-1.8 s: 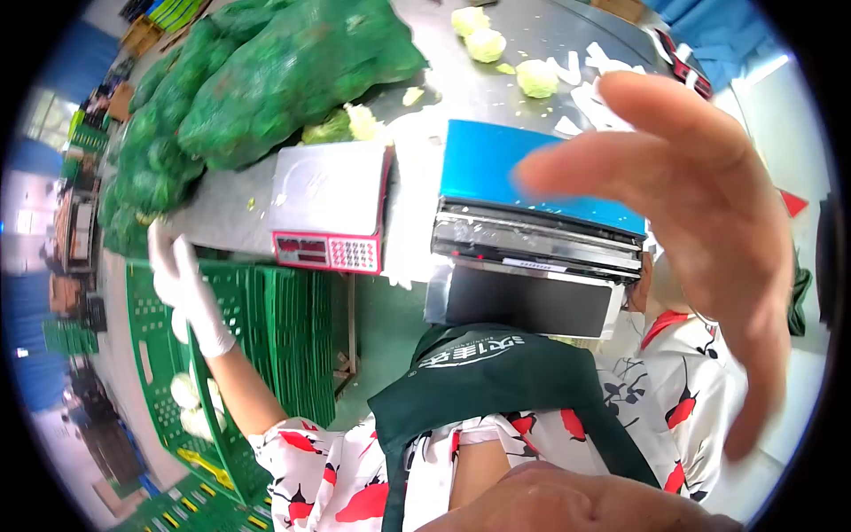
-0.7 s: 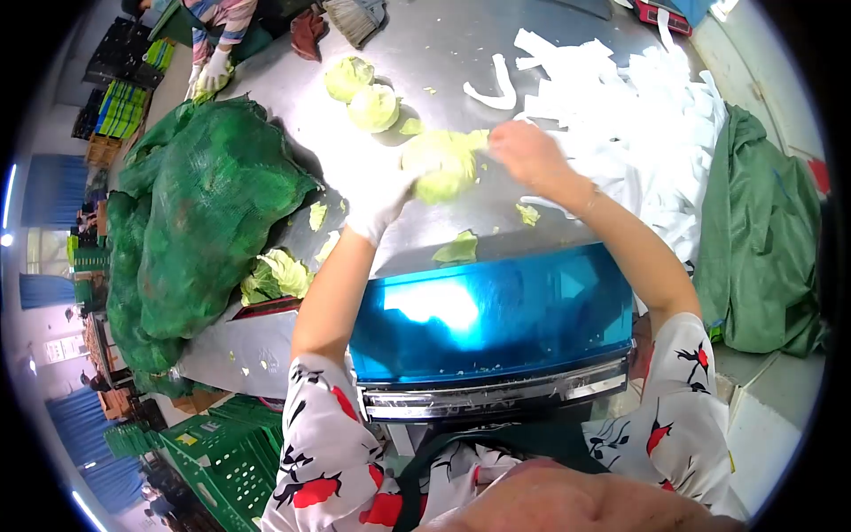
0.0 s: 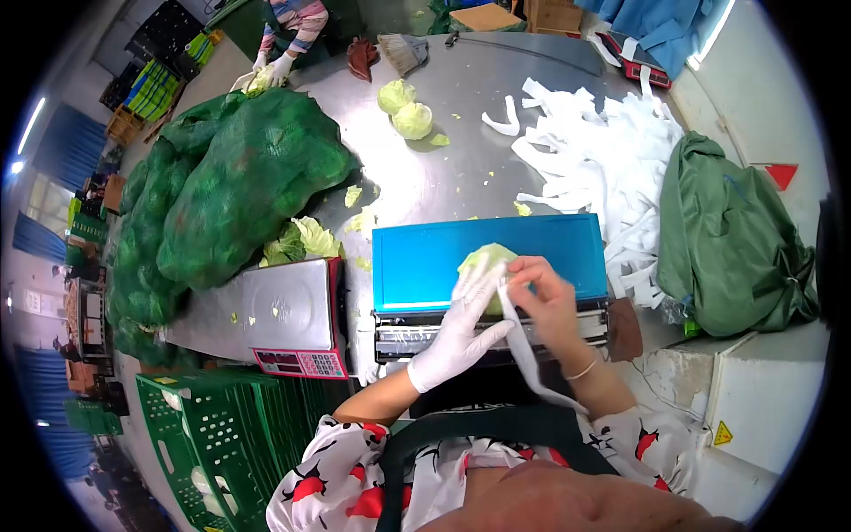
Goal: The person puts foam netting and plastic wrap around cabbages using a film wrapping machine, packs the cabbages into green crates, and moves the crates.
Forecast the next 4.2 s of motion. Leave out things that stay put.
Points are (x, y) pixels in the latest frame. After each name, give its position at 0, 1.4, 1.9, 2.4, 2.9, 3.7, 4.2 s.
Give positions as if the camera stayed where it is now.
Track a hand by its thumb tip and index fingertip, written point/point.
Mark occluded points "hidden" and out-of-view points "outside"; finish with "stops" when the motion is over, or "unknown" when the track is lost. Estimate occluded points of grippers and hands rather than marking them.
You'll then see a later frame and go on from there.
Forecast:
pale green cabbage: (487, 271) (491, 307) (491, 307) (491, 307) (488, 277) stops
white foam net sleeve: (524, 348) (506, 367) (486, 402) (501, 370) (486, 271) stops
left hand: (510, 322)/(498, 264) (497, 379)/(497, 366) (434, 337)/(454, 338) (421, 364)/(461, 358) (450, 251)/(464, 260) (441, 253)/(436, 221) (417, 341)/(395, 312)
right hand: (515, 286)/(515, 286) (526, 340)/(527, 337) (514, 394)/(487, 392) (560, 370)/(548, 352) (518, 251)/(519, 256) (508, 270)/(518, 250) (550, 323)/(558, 312)

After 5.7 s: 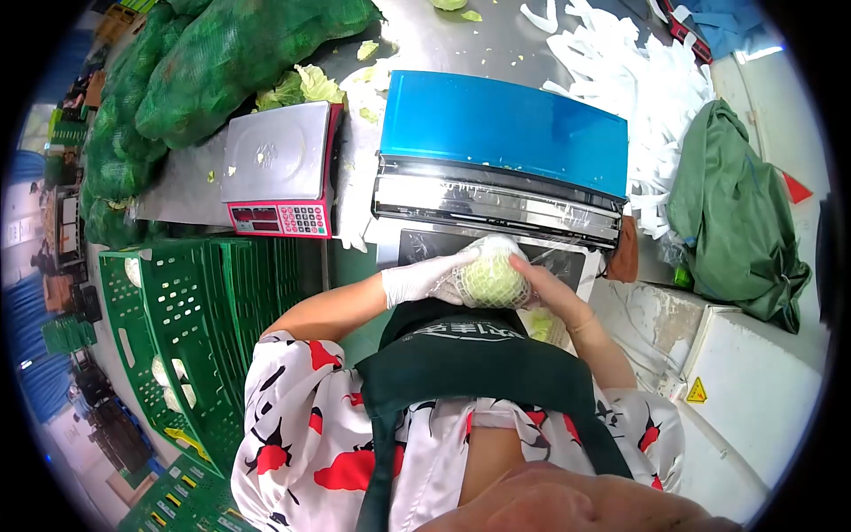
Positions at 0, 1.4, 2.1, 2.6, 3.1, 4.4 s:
pale green cabbage: (492, 277) (481, 327) (113, 323) hidden hidden (143, 298)
pale green cabbage: (448, 3) (448, 3) (448, 3) (448, 3) outside (241, 135)
white foam net sleeve: (492, 273) (483, 330) (113, 323) hidden hidden (143, 298)
white foam net sleeve: (547, 25) (547, 25) (547, 25) (547, 25) (547, 12) (490, 175)
clear plastic film piece: (489, 266) (487, 320) (118, 316) hidden hidden hidden
left hand: (475, 251)/(483, 275) (493, 282)/(502, 244) (113, 359)/(110, 330) (303, 70)/(309, 65) outside (340, 154)/(310, 115)
right hand: (515, 259)/(499, 275) (470, 293)/(460, 291) (476, 230)/(469, 222) (549, 95)/(551, 87) (536, 12)/(536, 2) (384, 109)/(385, 110)

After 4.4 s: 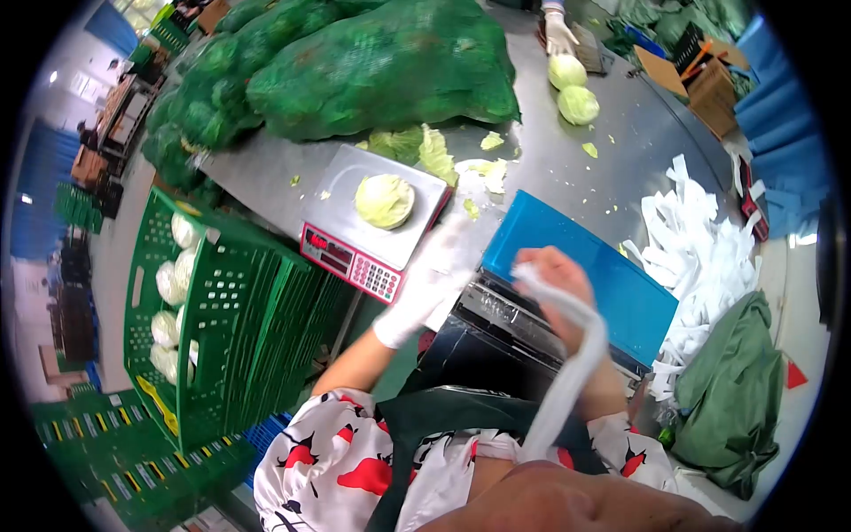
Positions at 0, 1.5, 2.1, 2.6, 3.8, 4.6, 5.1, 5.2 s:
pale green cabbage: (384, 201) (388, 209) (480, 267) (618, 318) (611, 300) (527, 416) (520, 393) (523, 397)
white foam net sleeve: (582, 352) (376, 204) (479, 271) (619, 313) (612, 297) (528, 414) (520, 393) (523, 397)
clear plastic film piece: hidden hidden hidden hidden (599, 297) (518, 390) (510, 388) (511, 392)
left hand: (471, 274)/(458, 221) (337, 194)/(358, 187) (461, 228)/(487, 230) (603, 293)/(600, 260) (583, 318)/(622, 235) (537, 391)/(534, 406) (480, 391)/(493, 384) (485, 371)/(495, 361)
right hand: (534, 266)/(532, 265) (398, 168)/(408, 182) (545, 228)/(529, 227) (613, 315)/(632, 307) (628, 348)/(665, 294) (564, 407)/(538, 410) (555, 430)/(549, 430) (578, 425)/(565, 427)

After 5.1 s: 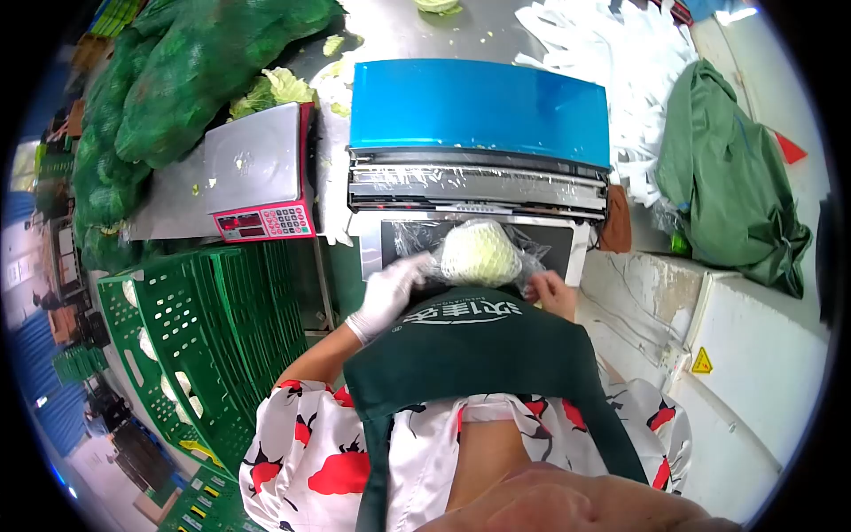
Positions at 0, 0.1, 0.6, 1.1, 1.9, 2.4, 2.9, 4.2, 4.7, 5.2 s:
pale green cabbage: (159, 321) (159, 321) (159, 321) (159, 321) (159, 321) (159, 321) (159, 321) outside hidden hidden
pale green cabbage: (477, 254) (478, 256) (482, 296) (438, 310) (158, 388) (182, 384) (182, 384) outside outside outside
white foam net sleeve: (159, 321) (159, 321) (159, 321) (159, 321) (159, 321) (159, 321) (159, 321) outside hidden hidden
white foam net sleeve: (477, 254) (478, 256) (482, 296) (438, 310) (158, 388) (182, 384) (182, 384) outside outside outside
green folding plastic crate: (160, 366) (160, 366) (160, 366) (160, 366) (160, 366) (160, 366) (184, 385) outside outside outside
clear plastic film piece: (159, 323) (159, 323) (159, 323) (159, 323) (159, 323) (159, 323) (159, 323) outside hidden hidden
clear plastic film piece: (477, 255) (477, 259) (483, 297) (447, 301) (158, 381) (182, 384) (182, 384) outside outside hidden
left hand: (415, 269)/(425, 255) (399, 244)/(408, 230) (442, 300)/(442, 293) (390, 289)/(430, 309) (240, 480)/(232, 470) (236, 499)/(231, 496) (198, 464)/(194, 456) outside outside outside
right hand: (534, 277)/(530, 280) (553, 260)/(541, 269) (465, 302)/(452, 283) (430, 262)/(407, 283) (131, 431)/(149, 429) (97, 334)/(93, 315) (108, 282)/(113, 277) outside outside outside

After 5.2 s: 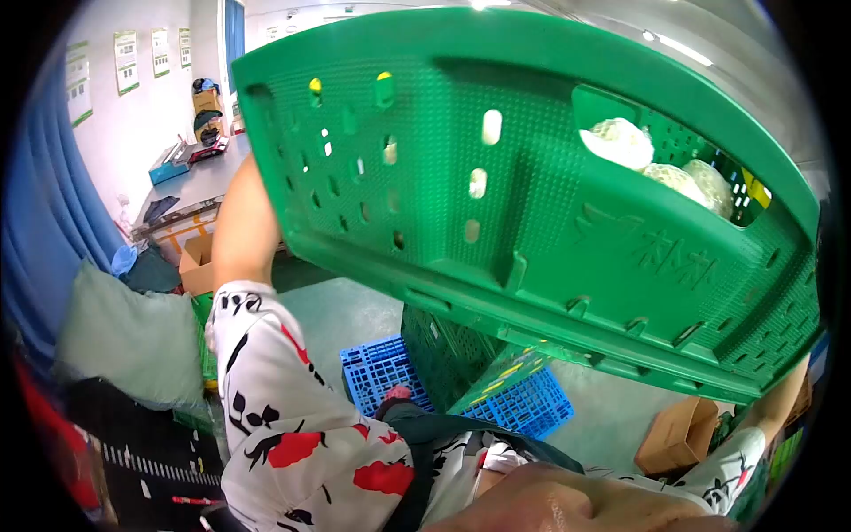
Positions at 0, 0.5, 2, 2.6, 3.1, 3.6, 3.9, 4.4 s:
pale green cabbage: (669, 185) (578, 114) hidden hidden hidden hidden hidden hidden
white foam net sleeve: (669, 185) (578, 114) hidden hidden hidden hidden hidden hidden
green folding plastic crate: (532, 199) (539, 166) (613, 191) (624, 85) hidden hidden hidden hidden
left hand: (353, 45)/(364, 52) (456, 53)/(459, 57) (741, 192)/(740, 192) (662, 229)/(663, 233) (541, 403)/(533, 409) outside outside outside
right hand: (774, 230)/(764, 223) (718, 210)/(716, 211) (710, 138)/(707, 133) (595, 329)/(583, 336) (467, 517)/(461, 522) outside outside unknown

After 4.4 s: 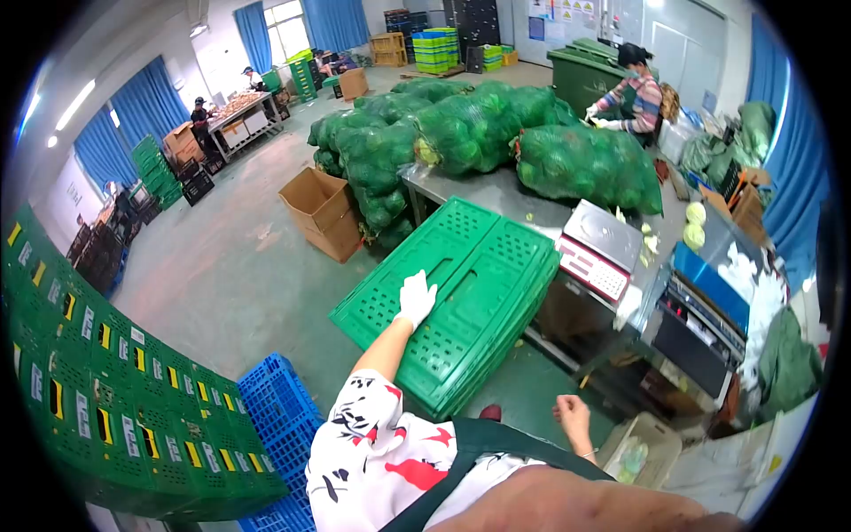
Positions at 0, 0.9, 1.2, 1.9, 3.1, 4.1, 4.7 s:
green folding plastic crate: (445, 295) (445, 295) (445, 295) (455, 277) (438, 265) (437, 279) (452, 259)
left hand: (436, 287)/(420, 269) (451, 287)/(433, 279) (449, 277)/(428, 255) (449, 277)/(430, 259) (386, 210)/(379, 208) (479, 336)/(475, 326) (405, 332)/(403, 344)
right hand: (560, 396)/(558, 399) (479, 276)/(478, 275) (471, 271)/(468, 269) (471, 298)/(469, 299) (453, 282)/(453, 273) (476, 275)/(487, 263) (502, 179)/(509, 181)

